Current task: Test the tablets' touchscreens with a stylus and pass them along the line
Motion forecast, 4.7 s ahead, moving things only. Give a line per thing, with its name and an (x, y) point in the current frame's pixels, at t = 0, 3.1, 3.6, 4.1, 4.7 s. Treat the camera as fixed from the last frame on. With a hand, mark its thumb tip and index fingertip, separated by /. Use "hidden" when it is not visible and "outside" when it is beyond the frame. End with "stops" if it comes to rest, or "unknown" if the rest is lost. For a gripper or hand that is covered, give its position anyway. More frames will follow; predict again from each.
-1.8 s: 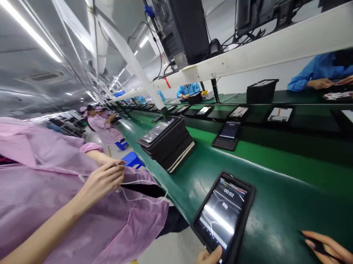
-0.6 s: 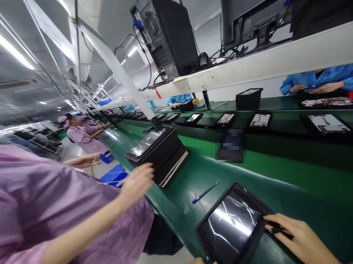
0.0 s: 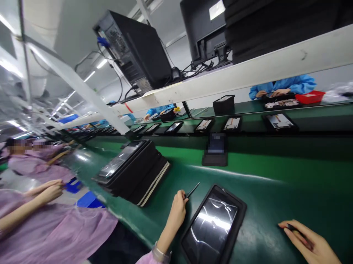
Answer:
black tablet in foam tray: (216, 147) hidden (249, 223) (250, 225) (255, 226)
black corded stylus plug: (291, 228) outside (314, 220) (315, 217) (306, 217)
blue ballpoint pen: (191, 193) outside stops
right hand: (284, 233)/(280, 229) outside/(352, 228) (320, 224)/(319, 230) (317, 215)/(311, 220) (309, 239)/(296, 227)

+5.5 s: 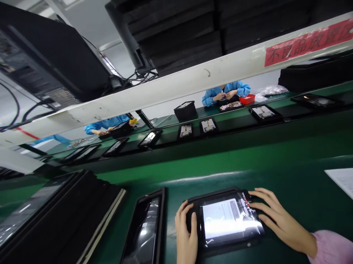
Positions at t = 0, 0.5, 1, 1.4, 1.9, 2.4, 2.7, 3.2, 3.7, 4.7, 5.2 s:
black tablet in foam tray: (225, 220) (223, 220) (224, 220) (225, 222) (227, 223) (227, 223) (225, 226) (230, 226) stops
black corded stylus plug: (251, 197) (250, 199) (253, 196) (254, 197) (254, 200) (255, 202) (255, 204) stops
left hand: (192, 214)/(192, 206) (192, 215)/(192, 207) (192, 215)/(192, 208) (193, 215)/(192, 207) (241, 226)/(244, 207) (202, 212)/(199, 197) (187, 225)/(185, 210) (242, 248)/(248, 223) (246, 257)/(252, 234) (246, 241)/(247, 211) (246, 234)/(240, 228)
right hand: (258, 214)/(248, 207) (257, 221)/(248, 214) (260, 196)/(255, 196) (258, 196)/(254, 199) (260, 200)/(256, 201) (260, 202)/(257, 204) (260, 205)/(258, 208) stops

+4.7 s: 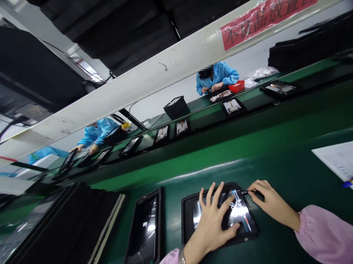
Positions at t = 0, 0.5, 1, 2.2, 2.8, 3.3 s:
left hand: (237, 226)/(237, 199) (235, 221)/(230, 216) (226, 215)/(224, 202) (233, 209)/(235, 190) (247, 243)/(245, 198) (245, 245)/(235, 200)

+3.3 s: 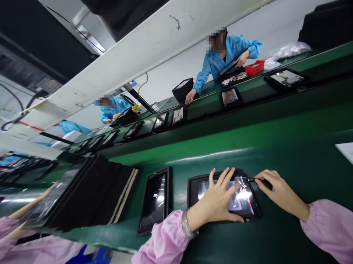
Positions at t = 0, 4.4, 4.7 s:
black corded stylus plug: (252, 179) hidden (278, 193)
printed paper form: (346, 151) (346, 151) outside
right hand: (257, 180)/(255, 182) outside outside

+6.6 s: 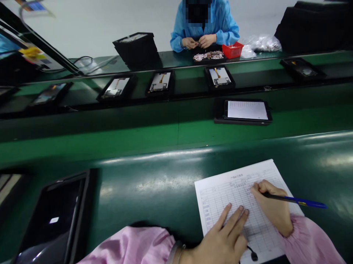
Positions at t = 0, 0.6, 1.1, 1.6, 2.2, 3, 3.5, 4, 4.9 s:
black corded stylus plug: (253, 255) (253, 255) (255, 259) hidden hidden hidden hidden hidden outside
blue ballpoint pen: (292, 200) (298, 199) (296, 205) (285, 200) (299, 205) (305, 221) (302, 220) (304, 223) (305, 233)
left hand: (244, 240)/(236, 243) (244, 243)/(236, 244) (243, 249)/(239, 246) (243, 257)/(241, 254) (260, 256)/(256, 246) (270, 256)/(271, 243) (269, 256)/(269, 245) (270, 256)/(271, 244) outside/(233, 263)
right hand: (253, 184)/(263, 199) (255, 184)/(266, 199) (255, 180)/(261, 192) (255, 181)/(259, 190) (257, 179)/(262, 193) (259, 197)/(273, 214) (257, 198)/(271, 215) (258, 198)/(271, 215) (265, 188)/(265, 190)

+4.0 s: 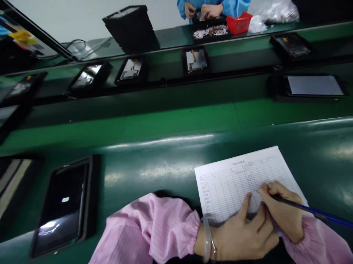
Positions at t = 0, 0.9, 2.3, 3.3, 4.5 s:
black corded stylus plug: hidden (223, 247) (195, 216) (193, 217) (192, 217)
blue ballpoint pen: (308, 210) (308, 219) (300, 196) (308, 197) (309, 198)
left hand: (268, 238)/(270, 228) (228, 244)/(231, 243) (211, 239)/(217, 249) (209, 236)/(217, 252) (208, 238)/(217, 254)
right hand: (260, 184)/(273, 201) (268, 175)/(267, 177) (252, 170)/(261, 182) (256, 169)/(264, 182) (260, 168)/(259, 183)

